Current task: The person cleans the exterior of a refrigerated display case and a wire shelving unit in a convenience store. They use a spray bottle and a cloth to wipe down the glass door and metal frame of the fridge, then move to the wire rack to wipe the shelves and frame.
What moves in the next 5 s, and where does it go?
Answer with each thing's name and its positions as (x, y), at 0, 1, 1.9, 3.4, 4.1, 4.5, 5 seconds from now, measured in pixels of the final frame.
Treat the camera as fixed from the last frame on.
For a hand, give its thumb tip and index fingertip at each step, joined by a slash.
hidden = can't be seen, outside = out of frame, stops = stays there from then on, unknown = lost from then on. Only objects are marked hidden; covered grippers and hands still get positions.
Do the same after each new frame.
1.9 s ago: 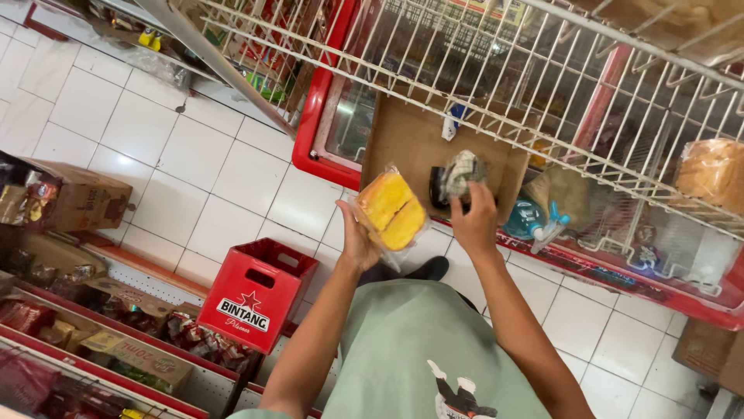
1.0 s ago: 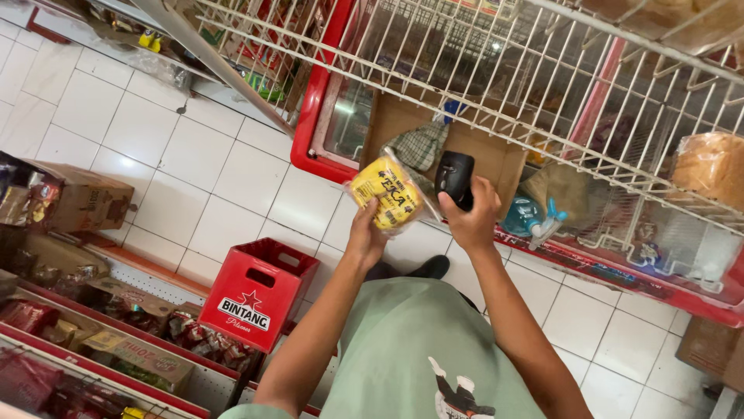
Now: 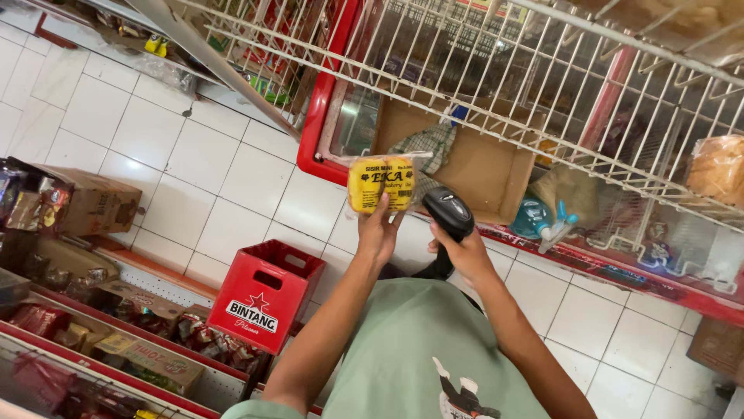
yellow bread packet: (382, 184) (439, 190) outside hidden hidden hidden hidden
black barcode scanner: (448, 221) (480, 203) stops
blue spray bottle: (538, 220) (538, 220) (538, 220) (538, 220) (538, 220) (551, 222) (549, 301)
olive-brown cleaning cloth: (572, 194) (572, 194) (572, 194) (572, 194) (572, 194) (572, 210) (659, 300)
left hand: (385, 197)/(383, 184) (438, 214)/(435, 190) outside outside (580, 276)/(586, 226) (588, 245)/(606, 212) (617, 290)/(606, 288)
right hand: (434, 228)/(436, 222) (477, 218)/(504, 193) outside outside (574, 242)/(596, 223) (586, 238)/(584, 232) (649, 335)/(653, 343)

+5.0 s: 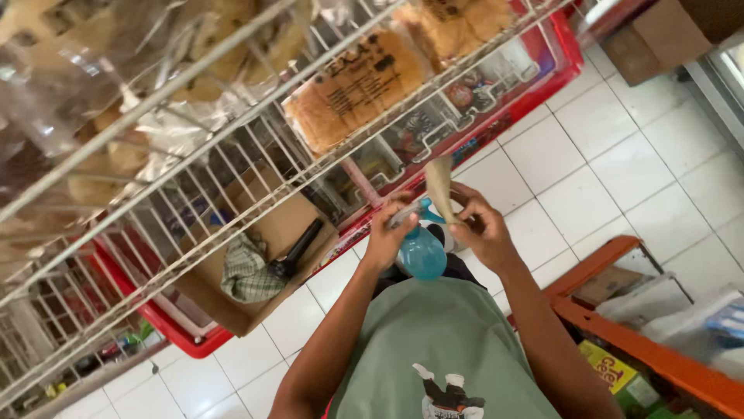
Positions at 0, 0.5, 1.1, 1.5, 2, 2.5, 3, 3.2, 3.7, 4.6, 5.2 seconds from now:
blue spray bottle: (421, 244) (467, 205) (585, 136) (594, 122) (584, 122) (594, 116) (635, 81) (694, 86) outside outside outside
olive-brown cleaning cloth: (441, 189) (504, 169) (639, 90) (679, 69) (688, 54) (687, 67) (719, 36) outside outside outside outside
left hand: (415, 213)/(413, 216) (498, 183)/(492, 175) (655, 94)/(640, 90) (663, 77)/(654, 70) (645, 75)/(637, 74) (669, 61)/(656, 60) (720, 48)/(709, 29) outside outside outside outside
right hand: (454, 225)/(464, 225) (512, 172)/(503, 169) (659, 90)/(649, 92) (707, 59)/(698, 60) (729, 32)/(721, 40) (711, 56)/(694, 49) (733, 28)/(734, 18) outside outside outside outside

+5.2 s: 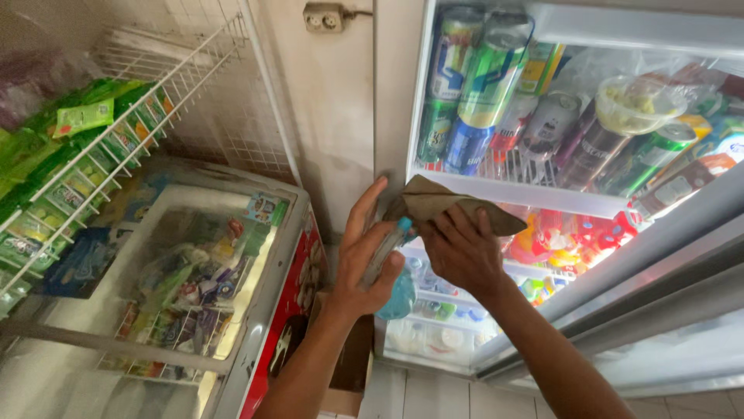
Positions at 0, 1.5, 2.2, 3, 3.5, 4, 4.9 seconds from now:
blue spray bottle: (394, 283) (456, 248) (554, 285) (434, 281) (434, 283) (451, 285) (565, 302)
olive-brown cleaning cloth: (456, 207) (561, 97) (662, 170) (466, 174) (485, 129) (612, 144) (691, 230)
left hand: (403, 246)/(408, 222) (488, 219)/(477, 192) (590, 264)/(577, 236) (438, 251)/(437, 232) (430, 253)/(434, 234) (466, 263)/(460, 244) (586, 285)/(591, 266)
right hand: (419, 229)/(414, 214) (483, 128)/(470, 88) (600, 193)/(624, 152) (451, 194)/(425, 162) (451, 159)/(439, 123) (555, 168)/(575, 123) (638, 232)/(694, 212)

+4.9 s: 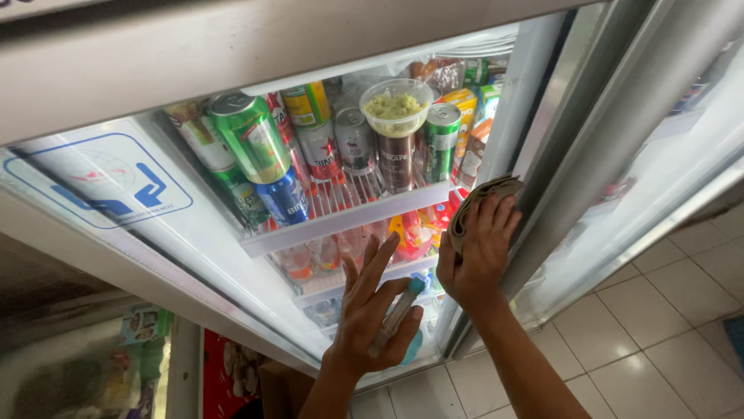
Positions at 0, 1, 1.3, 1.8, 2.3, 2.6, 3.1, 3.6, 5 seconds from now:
blue spray bottle: (403, 334) (264, 400) (259, 400) (263, 402) (260, 405) (261, 408) (295, 378) (378, 344) (293, 393)
olive-brown cleaning cloth: (482, 207) (252, 270) (304, 258) (304, 292) (262, 269) (333, 271) (283, 280) (500, 210) (344, 304)
left hand: (416, 307)/(414, 285) (247, 372)/(254, 348) (254, 363)/(255, 343) (259, 367)/(261, 349) (248, 375)/(251, 355) (247, 373)/(252, 356) (281, 364)/(277, 341) (382, 315)/(379, 292) (274, 377)/(277, 359)
right hand: (448, 224)/(476, 191) (246, 300)/(209, 279) (292, 279)/(263, 259) (291, 310)/(257, 302) (257, 298)/(218, 281) (326, 288)/(290, 279) (264, 308)/(234, 293) (478, 231)/(494, 199) (345, 319)/(313, 313)

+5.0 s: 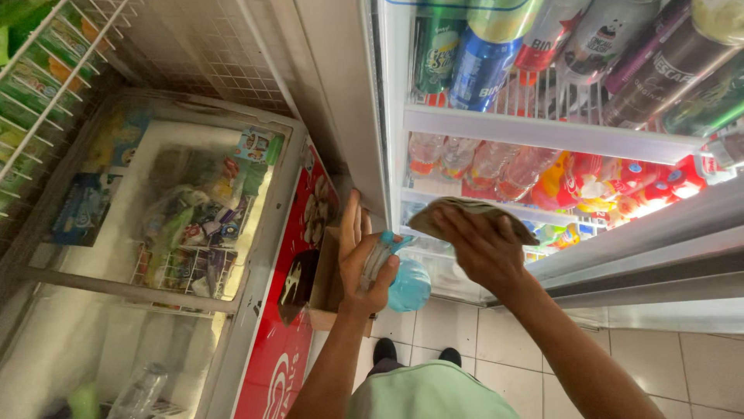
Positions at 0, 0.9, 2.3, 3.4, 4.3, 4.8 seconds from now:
blue spray bottle: (403, 278) (488, 299) (396, 286) (507, 308) (404, 305) (464, 307)
olive-brown cleaning cloth: (473, 219) (654, 213) (431, 207) (633, 240) (425, 214) (523, 255)
left hand: (393, 256)/(397, 239) (489, 292)/(492, 271) (389, 269)/(394, 255) (518, 301)/(519, 285) (391, 283)/(395, 263) (465, 292)/(471, 277)
right hand: (464, 233)/(438, 213) (567, 215)/(592, 191) (414, 228)/(397, 205) (592, 249)/(603, 235) (402, 238)/(400, 211) (500, 261)/(486, 249)

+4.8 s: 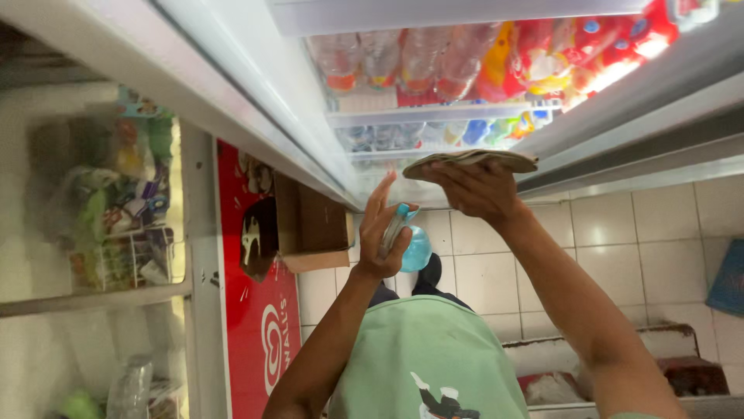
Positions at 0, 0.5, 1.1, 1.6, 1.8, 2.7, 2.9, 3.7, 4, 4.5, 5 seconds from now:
blue spray bottle: (410, 242) (455, 239) (334, 244) (366, 241) (413, 241) (433, 241) (396, 249) (410, 254) (432, 240) (360, 258) (396, 244)
olive-brown cleaning cloth: (470, 163) (568, 166) (370, 169) (448, 179) (538, 165) (509, 182) (462, 181) (464, 183) (512, 186) (381, 188) (441, 193)
left hand: (408, 226)/(414, 207) (483, 209)/(482, 205) (314, 227)/(311, 209) (369, 228)/(367, 210) (421, 231)/(421, 216) (438, 229)/(438, 217) (397, 237)/(397, 223) (415, 238)/(413, 226) (443, 236)/(444, 224) (353, 240)/(345, 219) (400, 230)/(401, 220)
right hand: (447, 175)/(429, 167) (533, 190)/(565, 162) (330, 198)/(347, 165) (427, 191)/(420, 178) (491, 176)/(534, 161) (475, 184)/(520, 176) (416, 194)/(465, 180) (444, 194)/(437, 183) (469, 192)/(518, 179) (337, 225)/(356, 186) (429, 203)/(423, 196)

